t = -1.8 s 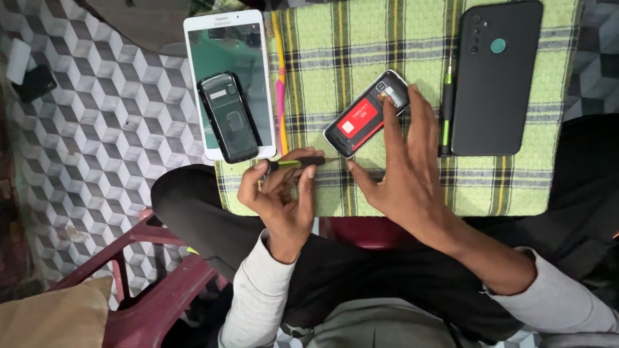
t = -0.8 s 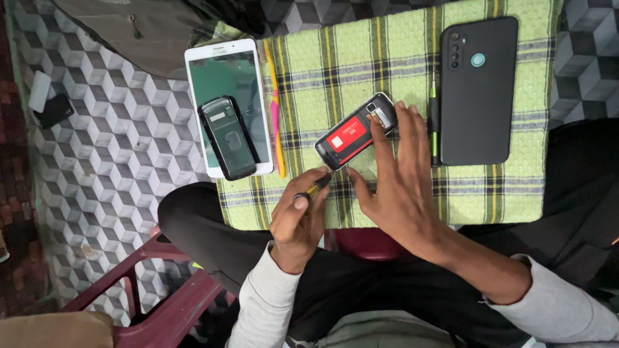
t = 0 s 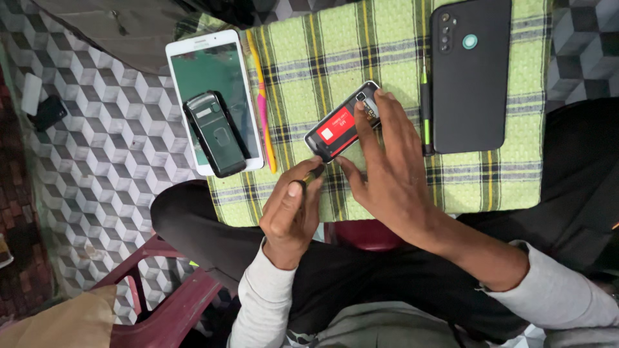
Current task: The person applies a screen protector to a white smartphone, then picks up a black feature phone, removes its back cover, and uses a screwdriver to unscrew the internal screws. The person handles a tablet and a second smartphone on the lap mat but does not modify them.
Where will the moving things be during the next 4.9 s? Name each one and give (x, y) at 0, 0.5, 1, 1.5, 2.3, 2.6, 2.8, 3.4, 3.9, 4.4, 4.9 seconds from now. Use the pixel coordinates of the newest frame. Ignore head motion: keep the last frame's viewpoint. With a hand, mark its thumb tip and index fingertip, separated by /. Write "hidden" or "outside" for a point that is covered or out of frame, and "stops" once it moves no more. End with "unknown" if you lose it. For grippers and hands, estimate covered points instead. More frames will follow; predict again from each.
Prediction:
black and green precision screwdriver: (309, 177) (308, 177) (315, 175) (312, 183) (316, 180) (313, 185) (309, 179) (309, 175) (303, 172) (299, 175) (296, 176)
left hand: (324, 176)/(296, 180) (325, 171)/(289, 183) (329, 173)/(301, 178) (329, 173)/(298, 189) (325, 177)/(305, 185) (323, 180)/(300, 190) (320, 178)/(297, 187) (317, 178)/(293, 183) (317, 176)/(283, 179) (315, 173)/(279, 176) (312, 175)/(275, 179)

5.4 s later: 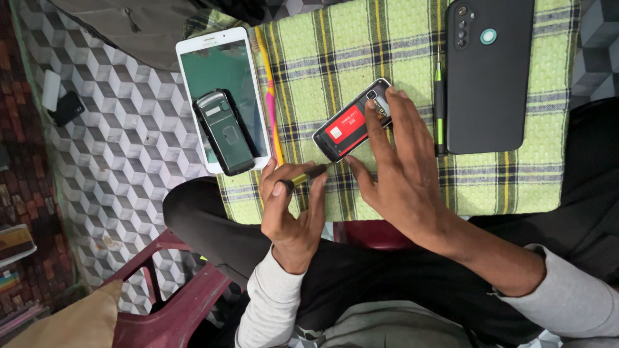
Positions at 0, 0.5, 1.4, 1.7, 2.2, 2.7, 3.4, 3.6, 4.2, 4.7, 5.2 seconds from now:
black and green precision screwdriver: (302, 179) (237, 186) (181, 174) (185, 174) (187, 190) (183, 190) (182, 193) (182, 192) (182, 190) (177, 193) (169, 201)
left hand: (321, 176)/(281, 185) (265, 174)/(205, 199) (208, 166)/(129, 177) (210, 165)/(161, 159) (205, 169)/(192, 169) (195, 170)/(188, 174) (187, 175)/(188, 175) (189, 174)/(189, 176) (192, 173)/(192, 175) (186, 176)/(187, 175) (177, 181)/(175, 181)

